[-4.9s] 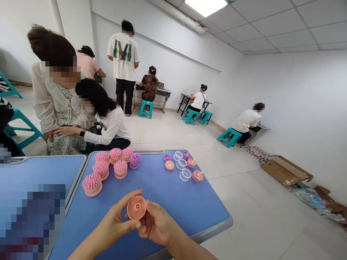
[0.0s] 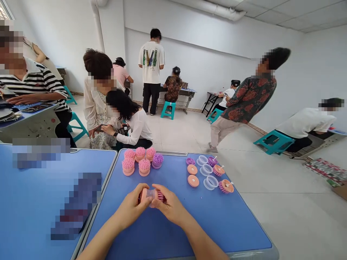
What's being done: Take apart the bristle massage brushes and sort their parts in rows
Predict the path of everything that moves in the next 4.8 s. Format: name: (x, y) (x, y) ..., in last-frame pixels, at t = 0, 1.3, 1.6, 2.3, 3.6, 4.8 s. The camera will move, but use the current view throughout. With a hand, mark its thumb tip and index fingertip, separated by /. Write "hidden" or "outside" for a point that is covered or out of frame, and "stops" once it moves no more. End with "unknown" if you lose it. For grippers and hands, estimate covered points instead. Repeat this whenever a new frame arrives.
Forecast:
pink bristle brush head: (159, 195) (156, 206) (157, 204) (223, 199) (232, 198) (232, 198)
clear plastic brush cylinder: (151, 194) (148, 204) (148, 202) (156, 204) (145, 198) (149, 198)
peach plastic cap: (144, 195) (140, 204) (141, 204) (148, 206) (152, 205) (198, 195)
left hand: (151, 196)/(150, 191) (149, 191)/(145, 204) (151, 192)/(146, 203) (155, 200)/(154, 200) (151, 211)/(157, 190) (152, 204)/(155, 196)
right hand: (152, 203)/(150, 186) (153, 214)/(146, 193) (146, 220)/(150, 187) (217, 203)/(224, 196) (158, 199)/(144, 203) (195, 201)/(200, 190)

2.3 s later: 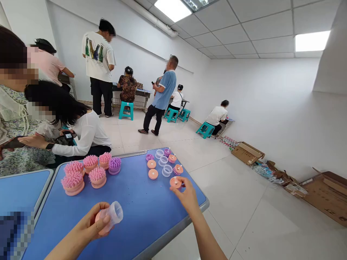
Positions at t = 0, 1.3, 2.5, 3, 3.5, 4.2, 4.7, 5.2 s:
pink bristle brush head: (176, 183) (183, 179) stops
clear plastic brush cylinder: (113, 214) (93, 216) (104, 212) (107, 214) (106, 214) (110, 222) (110, 226) (112, 222)
peach plastic cap: (103, 221) (108, 217) (157, 187) (160, 185) (162, 185) (142, 207) (151, 188) (158, 183)
left hand: (111, 210)/(112, 212) (104, 224)/(114, 199) (107, 217)/(113, 207) (111, 221)/(118, 207) (111, 220)/(118, 208) (113, 233)/(124, 220) (113, 243)/(123, 226) (115, 237)/(123, 225)
right hand: (172, 188)/(177, 180) (115, 208)/(97, 221) (155, 194)/(158, 183) (158, 190)/(160, 178) (162, 189)/(160, 176) (140, 221)/(140, 192) (147, 196)/(147, 183) (153, 189)/(154, 177)

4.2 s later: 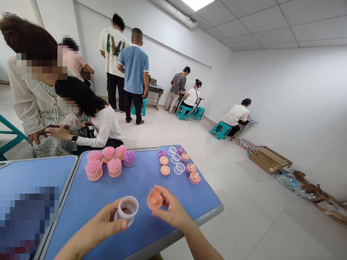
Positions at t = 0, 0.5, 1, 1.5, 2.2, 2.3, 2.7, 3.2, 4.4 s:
clear plastic brush cylinder: (127, 209) (128, 213) (129, 210) (130, 214) (184, 177) stops
peach plastic cap: (155, 200) (164, 183) (170, 179) stops
pink bristle brush head: (114, 165) (114, 165) (114, 165) (114, 165) (114, 165) (114, 165) (114, 165) (114, 165) (136, 193)
peach plastic cap: (115, 173) (115, 173) (115, 173) (115, 173) (115, 173) (115, 173) (115, 173) (115, 173) (122, 199)
left hand: (130, 220)/(138, 209) (129, 229)/(138, 215) (131, 224)/(137, 214) (134, 234)/(140, 208) (132, 217)/(137, 200) (132, 216)/(137, 201) (132, 213)/(136, 201) (127, 205)/(126, 215) (125, 205)/(127, 188)
right hand: (153, 213)/(153, 186) (159, 190)/(160, 177) (165, 184)/(166, 172) (154, 203)/(152, 189) (181, 179)/(186, 174) (183, 178)/(186, 174) (182, 180)/(185, 173) (152, 180)/(149, 178) (133, 190)/(129, 187)

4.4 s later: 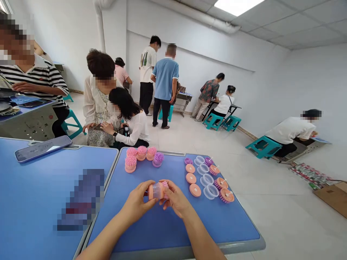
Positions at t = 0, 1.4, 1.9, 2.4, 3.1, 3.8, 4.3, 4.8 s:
pink bristle brush head: (164, 190) (162, 195) (215, 207) (233, 209) stops
clear plastic brush cylinder: (157, 191) (150, 192) (151, 191) (155, 199) (163, 212) (167, 211) (216, 207) (216, 207)
peach plastic cap: (151, 192) (144, 194) (145, 193) (150, 199) (156, 209) (156, 202) (154, 198) (154, 199)
left hand: (155, 198)/(156, 183) (149, 182)/(147, 196) (153, 181)/(150, 196) unknown
right hand: (164, 186)/(159, 183) (159, 205)/(156, 187) (212, 211)/(218, 203) (230, 206)/(238, 206) (174, 212)/(163, 203) (173, 226)/(169, 197) (214, 208)/(222, 200) unknown

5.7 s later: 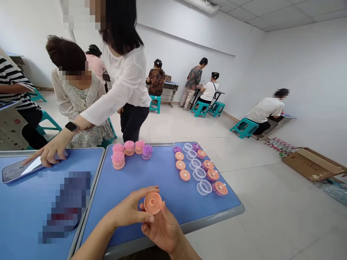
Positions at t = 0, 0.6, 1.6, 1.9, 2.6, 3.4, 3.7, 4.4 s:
peach plastic cap: (153, 203) (188, 186) stops
pink bristle brush head: (118, 158) (118, 158) (118, 158) (117, 160) (152, 187) (162, 203) (157, 199) (158, 201)
clear plastic brush cylinder: hidden hidden hidden (116, 166) (145, 194) (154, 203) (149, 199) (150, 202)
peach plastic cap: (119, 165) (119, 165) (119, 165) (116, 168) (141, 197) (146, 202) (142, 199) (143, 201)
left hand: (152, 221)/(158, 191) (143, 183)/(144, 178) (118, 172)/(112, 165) (122, 168)/(111, 161) (149, 196)/(147, 183) (153, 210)/(150, 190) (149, 204)/(148, 187) (148, 202)/(149, 193)
right hand: (162, 201)/(147, 202) (187, 190)/(187, 179) (169, 210)/(166, 203) (166, 213)/(161, 208) (164, 201)/(162, 188) (160, 198)/(154, 198) (157, 194)/(151, 189) (154, 209)/(151, 194)

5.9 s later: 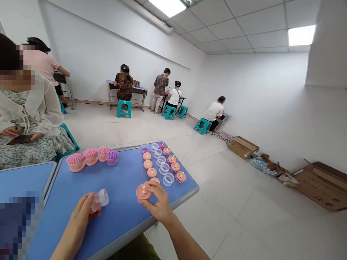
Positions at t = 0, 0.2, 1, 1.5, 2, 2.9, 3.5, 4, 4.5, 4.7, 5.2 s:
pink bristle brush head: (143, 192) (173, 185) (187, 186) stops
clear plastic brush cylinder: (101, 199) (101, 199) (104, 201) (117, 211) (123, 210) (176, 193) stops
peach plastic cap: (93, 204) (93, 205) (97, 206) (106, 215) (100, 218) (106, 210) (113, 217) (150, 200) (161, 197) (161, 196) (158, 200)
left hand: (95, 193)/(98, 195) (94, 193)/(97, 196) (101, 195)/(102, 196) (114, 222)/(116, 202) (104, 202)/(109, 210) (110, 203)/(109, 201) (117, 231)/(119, 207) (117, 219)/(119, 198) (116, 213)/(118, 201) (115, 214)/(119, 201) (110, 212)/(116, 204)
right hand: (141, 201)/(142, 190) (172, 191)/(175, 182) (192, 188)/(196, 182) (117, 210)/(114, 201) (133, 217)/(117, 201) (173, 196)/(182, 185) (119, 222)/(119, 209) (154, 212)/(147, 213) (163, 204)/(158, 202) (163, 203)/(159, 200) (141, 211)/(140, 213)

